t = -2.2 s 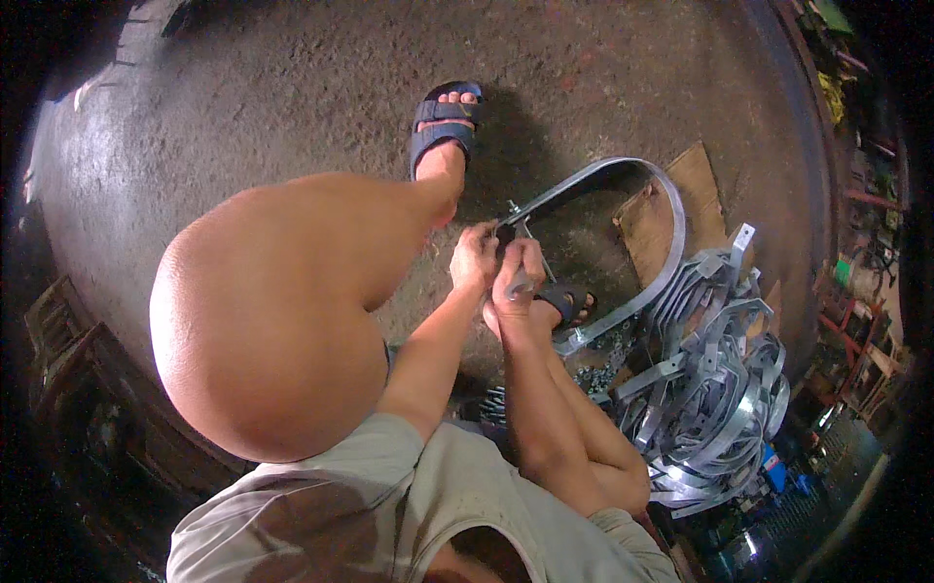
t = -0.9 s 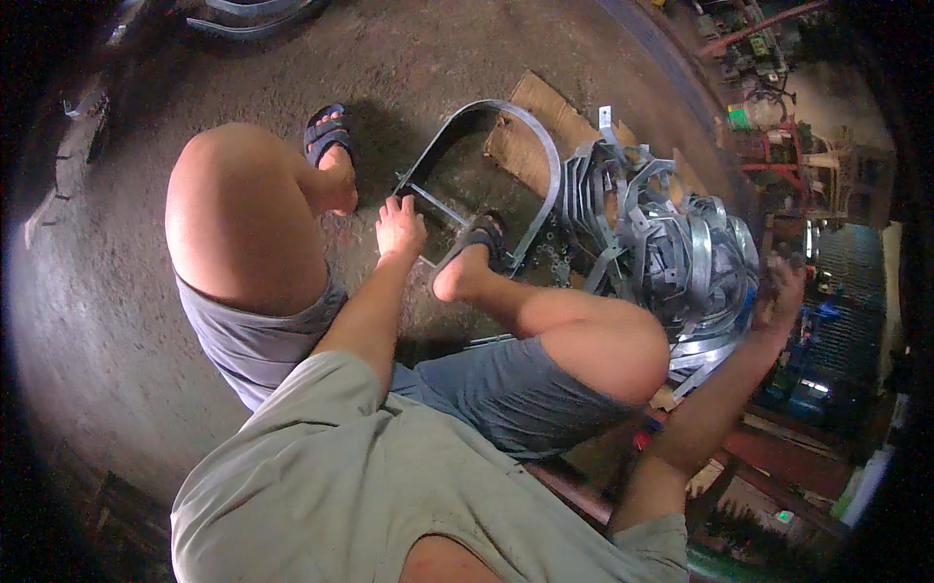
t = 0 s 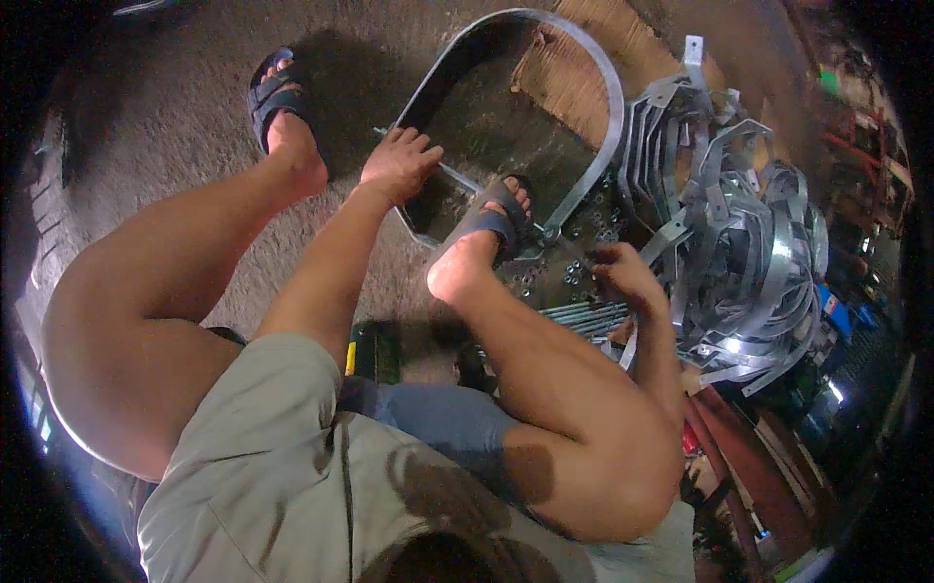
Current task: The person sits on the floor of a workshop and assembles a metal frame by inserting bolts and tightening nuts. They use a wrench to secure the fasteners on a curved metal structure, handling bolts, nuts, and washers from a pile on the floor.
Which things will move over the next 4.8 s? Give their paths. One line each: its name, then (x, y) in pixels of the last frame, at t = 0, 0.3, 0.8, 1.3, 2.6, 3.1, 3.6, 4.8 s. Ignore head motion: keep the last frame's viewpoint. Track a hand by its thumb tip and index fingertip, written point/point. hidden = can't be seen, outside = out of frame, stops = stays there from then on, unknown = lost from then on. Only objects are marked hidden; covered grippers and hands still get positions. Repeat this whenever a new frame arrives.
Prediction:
silver open-end wrench: (575, 251) (566, 254) (541, 274) (585, 240) (574, 259) (563, 268) (559, 279) (550, 280)
right hand: (594, 270)/(589, 256) (585, 273)/(581, 256) (538, 299)/(544, 282) (610, 255)/(601, 244) (594, 280)/(591, 265) (569, 290)/(568, 271) (555, 306)/(561, 283) (533, 299)/(543, 280)

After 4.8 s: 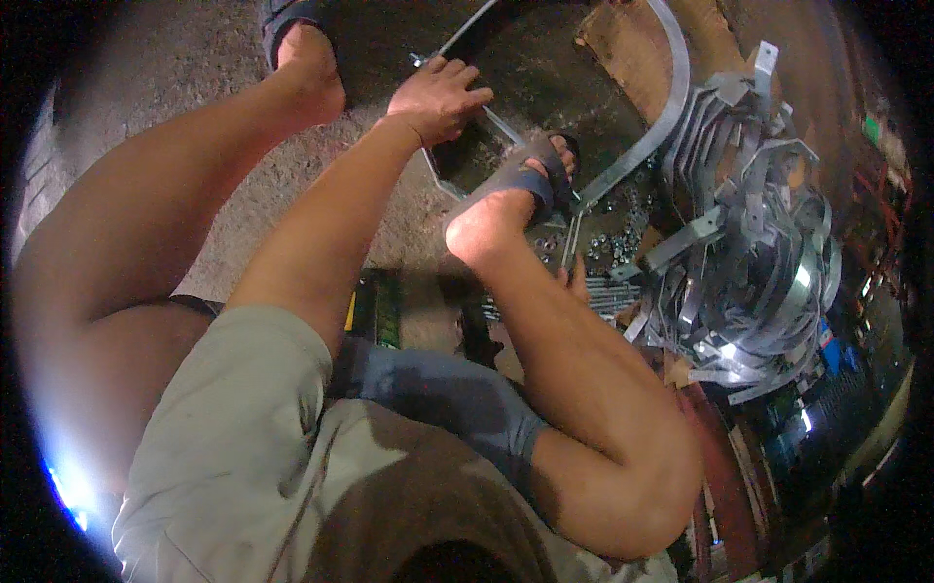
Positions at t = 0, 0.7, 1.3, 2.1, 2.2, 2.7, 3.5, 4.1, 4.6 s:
silver open-end wrench: (569, 248) (561, 243) (615, 153) (454, 104) (450, 105) (438, 102) (431, 107) (481, 37) (456, 103)
left hand: (458, 119)/(481, 98) (456, 103)/(463, 72) (424, 109)/(406, 99) (427, 107)/(403, 87) (425, 104)/(402, 79) (429, 103)/(414, 73) (434, 97)/(416, 80) (437, 95)/(416, 78) (436, 103)/(415, 76)
right hand: (548, 265)/(562, 245) (554, 275)/(569, 249) (637, 192)/(621, 157) (465, 124)/(459, 106) (459, 129)/(454, 108) (431, 122)/(430, 110) (394, 109)/(434, 93) outside/(493, 11) (447, 81)/(442, 95)

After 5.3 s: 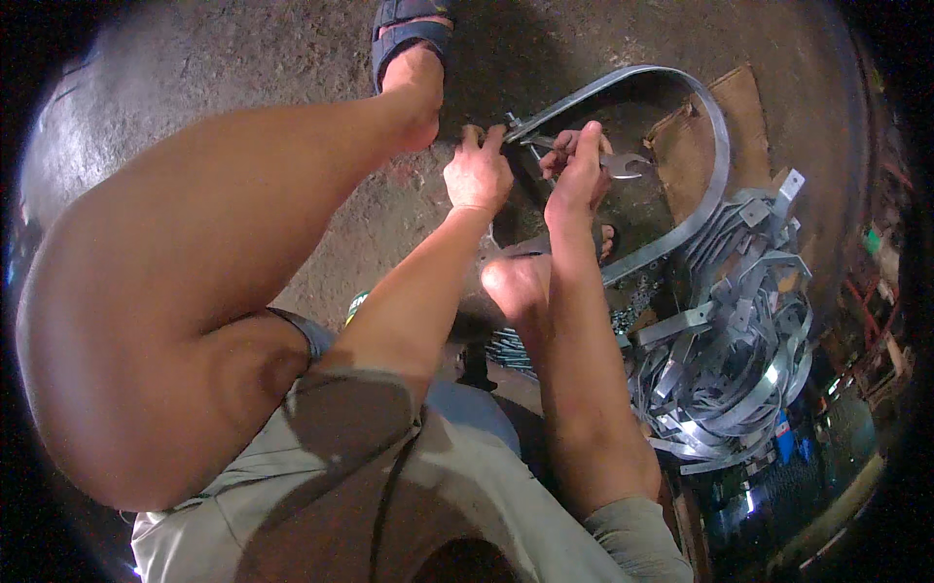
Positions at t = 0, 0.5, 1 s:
silver open-end wrench: (581, 154) (573, 110) (727, 214)
right hand: (599, 123)/(571, 138) (599, 75)/(591, 97) (765, 208)/(746, 208)

